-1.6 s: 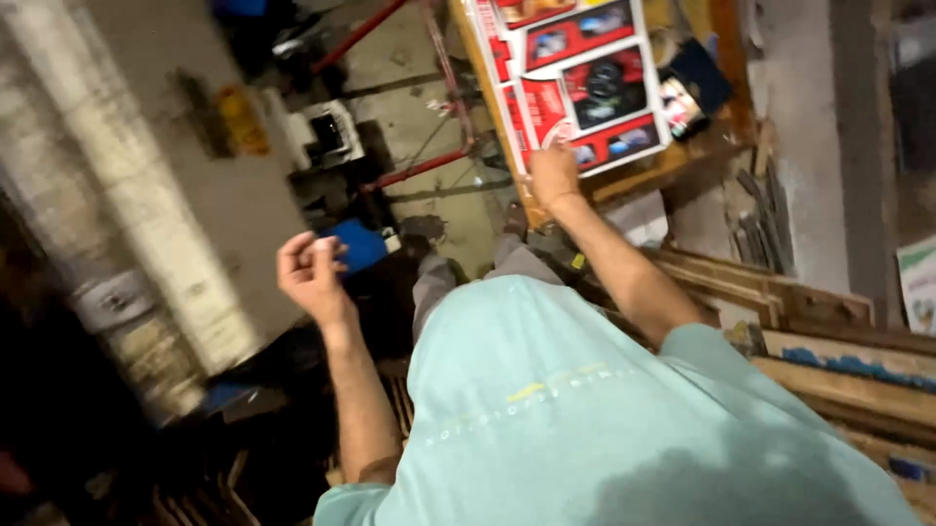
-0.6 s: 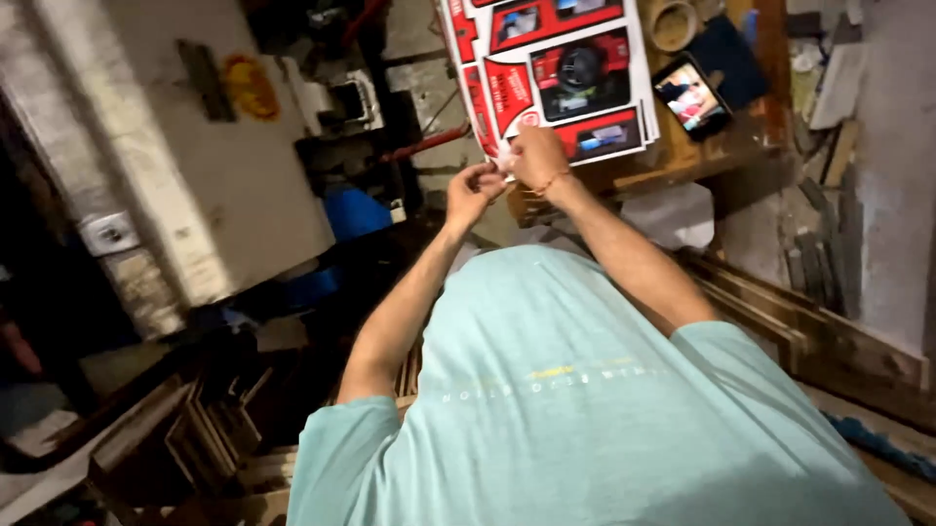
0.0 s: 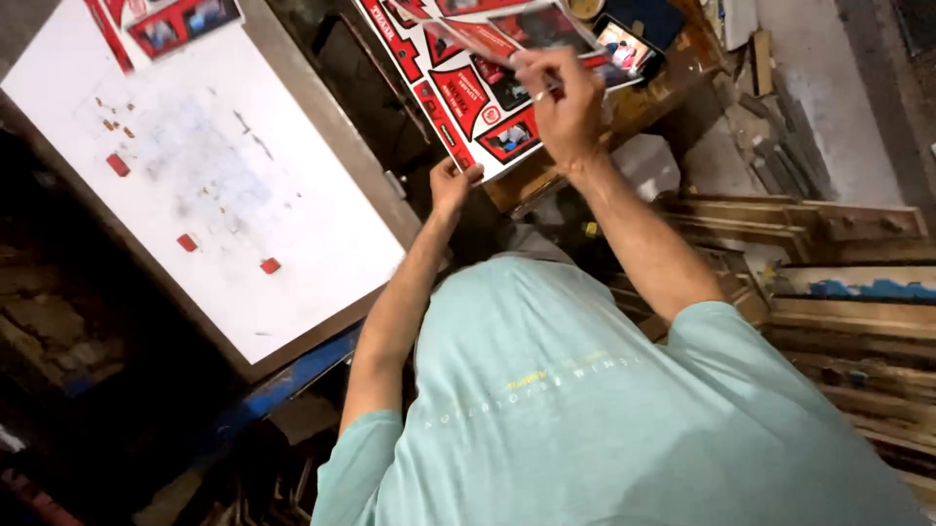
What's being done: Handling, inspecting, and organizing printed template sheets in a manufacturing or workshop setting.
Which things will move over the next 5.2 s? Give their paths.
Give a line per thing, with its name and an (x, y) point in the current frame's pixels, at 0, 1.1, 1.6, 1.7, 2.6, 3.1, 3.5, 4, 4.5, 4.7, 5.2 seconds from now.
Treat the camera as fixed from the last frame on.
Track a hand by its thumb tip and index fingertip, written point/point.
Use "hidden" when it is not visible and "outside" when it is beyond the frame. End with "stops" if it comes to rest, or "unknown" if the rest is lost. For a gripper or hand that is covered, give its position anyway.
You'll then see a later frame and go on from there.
red car sticker sheet: (505, 22) (442, 52) (445, 63) (444, 62) (239, 125) (163, 209) (163, 209) (163, 209) (163, 209) (163, 209) hidden
red car sticker sheet: hidden hidden hidden (524, 16) (524, 16) (522, 20) (455, 46) (421, 62) (278, 88) (228, 129) (249, 123)
left hand: (480, 165)/(477, 159) (429, 175)/(424, 167) (429, 133)/(419, 129) (428, 122)/(419, 118) (237, 230)/(234, 239) (227, 287)/(204, 287) (426, 179)/(414, 172) (413, 162)/(404, 157) (240, 246)/(226, 236) (207, 268)/(199, 265) (232, 246)/(228, 250)
right hand: (517, 76)/(522, 71) (511, 139)/(512, 109) (532, 121)/(530, 97) (533, 121)/(525, 102) (316, 155)/(302, 138) (436, 131)/(435, 90) (489, 162)/(506, 106) (503, 138)/(503, 104) (374, 166)/(356, 143) (291, 192)/(278, 164) (291, 162)/(278, 150)

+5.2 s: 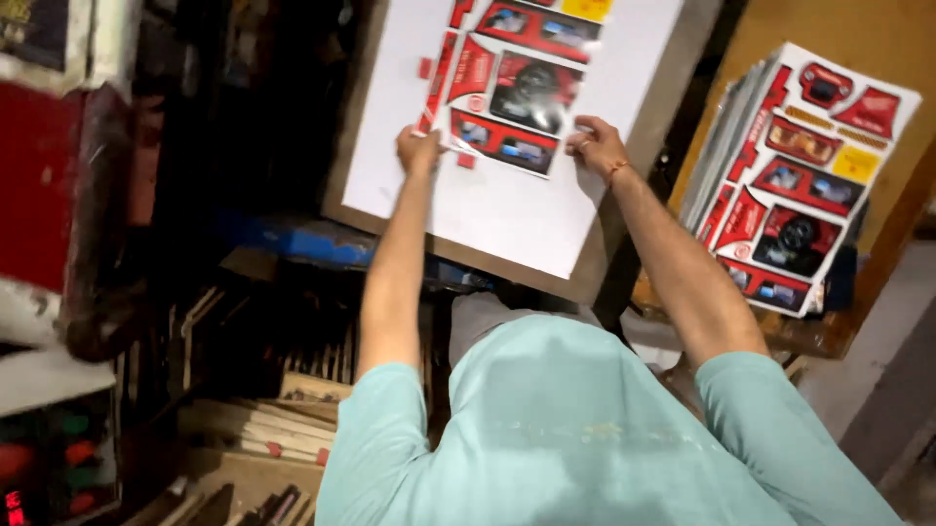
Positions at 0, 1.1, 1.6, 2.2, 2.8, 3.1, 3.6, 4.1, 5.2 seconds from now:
red car sticker sheet: (801, 190) (772, 197) (788, 186) (518, 61) (418, 23) hidden hidden hidden hidden
red car sticker sheet: hidden hidden hidden (779, 190) (779, 190) (771, 206) (785, 218) (774, 165) (473, 28)
left hand: (433, 131)/(421, 128) (687, 289)/(684, 273) (734, 281)/(718, 260) (452, 157)/(442, 152) (374, 157)/(355, 148) (514, 234)/(508, 225) (702, 298)/(696, 288) (696, 276)/(695, 258) (405, 159)/(386, 150)
right hand: (582, 142)/(579, 121) (694, 274)/(700, 275) (741, 264)/(740, 256) (555, 158)/(570, 135) (654, 179)/(664, 176) (659, 275)/(687, 277) (728, 300)/(738, 291) (743, 301)/(732, 269) (678, 205)/(683, 202)

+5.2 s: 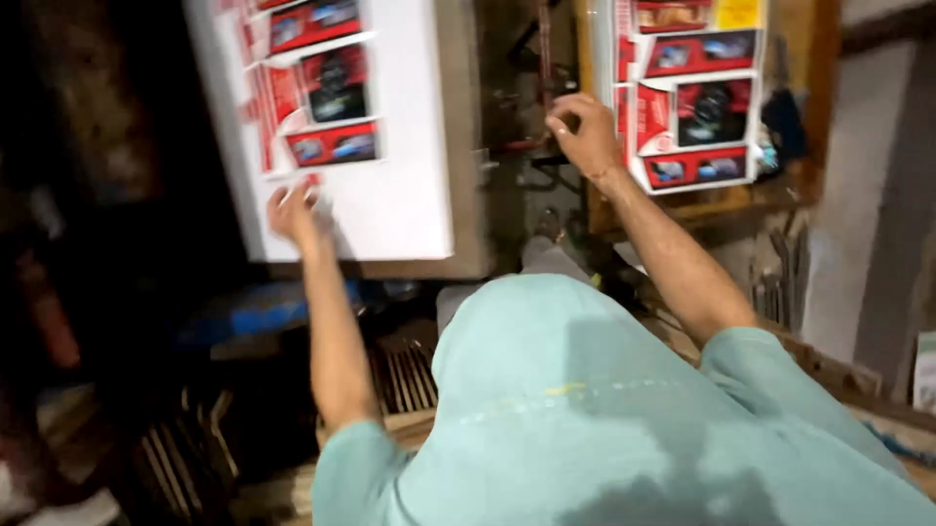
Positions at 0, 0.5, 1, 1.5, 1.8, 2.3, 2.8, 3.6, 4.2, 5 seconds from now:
red car sticker sheet: (695, 70) (676, 85) (666, 79) (474, 43) (318, 45) (325, 46) (325, 46) (325, 46) (325, 46) hidden
red car sticker sheet: hidden hidden hidden (656, 75) (656, 75) (656, 75) (689, 89) (634, 81) (354, 58) (254, 49)
left hand: (305, 184)/(288, 183) (508, 198)/(499, 185) (636, 173)/(628, 163) (423, 188)/(414, 175) (301, 171)/(293, 170) (304, 160)/(299, 164) (362, 192)/(349, 180) (621, 174)/(611, 157) (318, 194)/(306, 185) (256, 195)/(237, 195)
right hand: (552, 123)/(557, 118) (605, 191)/(613, 192) (698, 170)/(717, 151) (570, 169)/(553, 134) (423, 141)/(421, 116) (429, 123)/(424, 110) (601, 192)/(617, 187) (682, 170)/(695, 149) (459, 160)/(454, 124) (483, 129)/(484, 119)

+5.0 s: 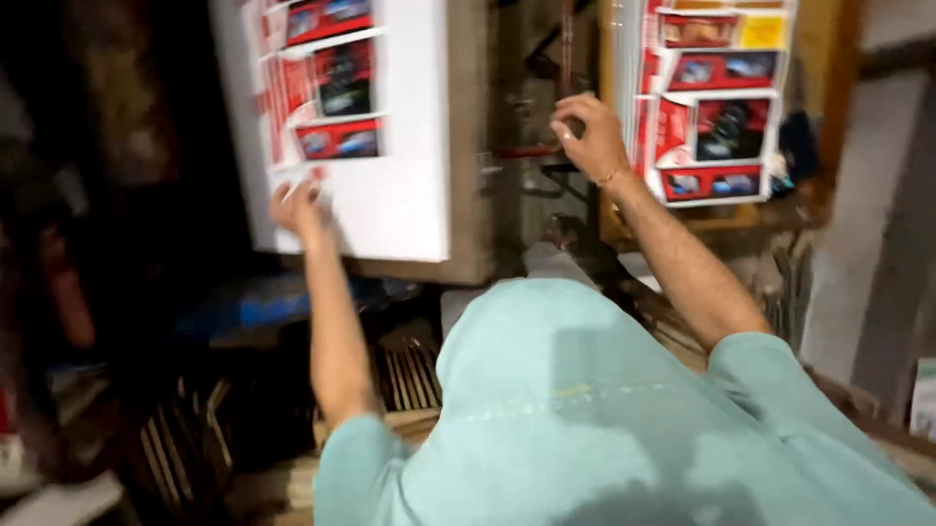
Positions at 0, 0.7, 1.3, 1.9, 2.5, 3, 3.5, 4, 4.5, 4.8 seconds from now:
red car sticker sheet: (717, 85) (738, 111) (695, 72) (374, 50) (246, 62) hidden hidden hidden hidden hidden
red car sticker sheet: hidden hidden (678, 90) (678, 90) (678, 90) (689, 109) (697, 122) (561, 78) (382, 42) (381, 14)
left hand: (311, 181)/(290, 181) (646, 231)/(643, 215) (652, 187)/(645, 173) (339, 158)/(328, 160) (266, 215)/(246, 216) (549, 207)/(540, 196) (628, 217)/(621, 206) (476, 194)/(464, 178) (348, 146)/(335, 151) (315, 148)/(308, 148)
right hand: (556, 129)/(556, 120) (650, 204)/(658, 203) (696, 200)/(678, 171) (451, 137)/(454, 116) (556, 150)/(573, 139) (590, 206)/(604, 201) (637, 205)/(646, 196) (607, 190)/(600, 153) (470, 125)/(465, 101) (523, 117)/(525, 105)

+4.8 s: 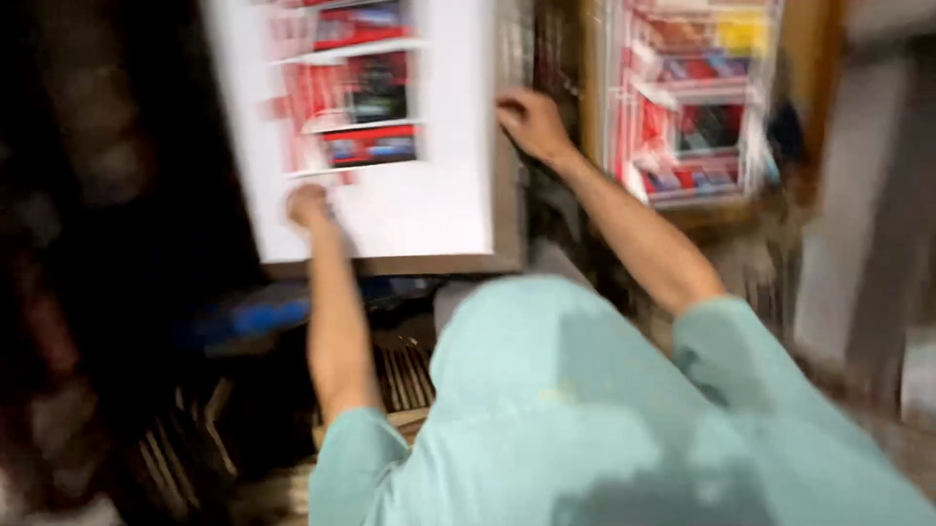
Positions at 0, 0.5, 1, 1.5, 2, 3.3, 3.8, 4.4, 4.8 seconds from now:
red car sticker sheet: (695, 85) (669, 69) (655, 50) (656, 48) (681, 48) (664, 40) (639, 26) (296, 37) (299, 29)
left hand: (312, 180)/(305, 181) (449, 188)/(441, 178) (553, 187)/(549, 170) (569, 190)/(558, 167) (611, 182)/(602, 149) (570, 153)/(560, 143) (597, 120)/(587, 113) (287, 153)/(277, 155) (286, 146)/(276, 155)
right hand: (503, 114)/(502, 102) (573, 178)/(597, 171) (560, 169)/(573, 162) (555, 168)/(564, 156) (593, 142)/(601, 147) (632, 152)/(654, 117) (645, 126)/(631, 109) (403, 90)/(401, 64) (394, 85)/(384, 65)

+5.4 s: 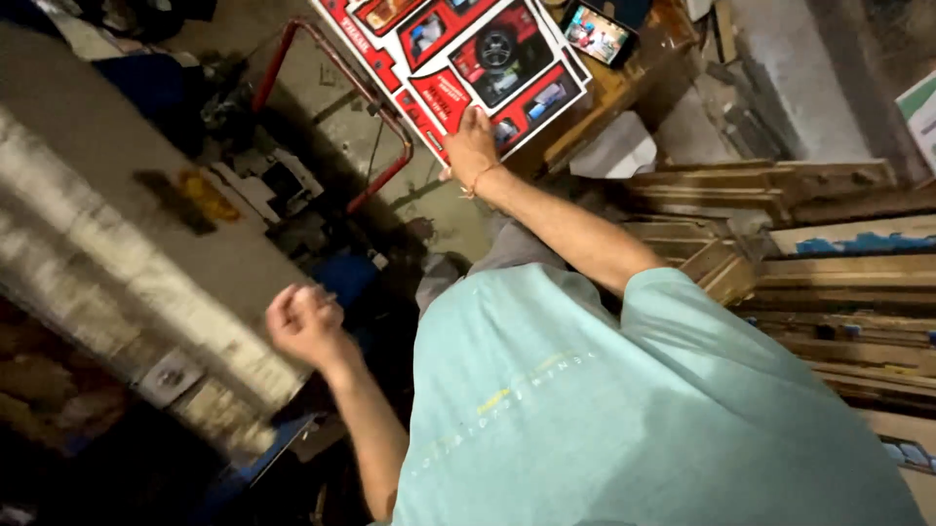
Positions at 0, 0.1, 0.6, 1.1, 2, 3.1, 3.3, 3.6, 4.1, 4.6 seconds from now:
red car sticker sheet: (461, 32) (460, 30) (448, 29) (283, 105) (134, 177) hidden hidden hidden hidden hidden
red car sticker sheet: hidden hidden hidden (454, 19) (454, 19) (448, 30) (401, 54) (226, 151) (197, 197) (129, 231)
left hand: (299, 292)/(293, 288) (400, 232)/(389, 225) (458, 139)/(444, 133) (308, 264)/(287, 254) (232, 296)/(223, 300) (461, 140)/(443, 128) (412, 180)/(396, 171) (285, 307)/(274, 307) (248, 287)/(244, 293) (217, 353)/(199, 358)
right hand: (441, 178)/(456, 140) (447, 170)/(456, 145) (517, 107)/(531, 73) (438, 152)/(406, 118) (328, 145)/(321, 132) (528, 95)/(540, 62) (504, 126)/(481, 111) (404, 178)/(376, 142) (318, 185)/(297, 169) (373, 153)/(382, 134)

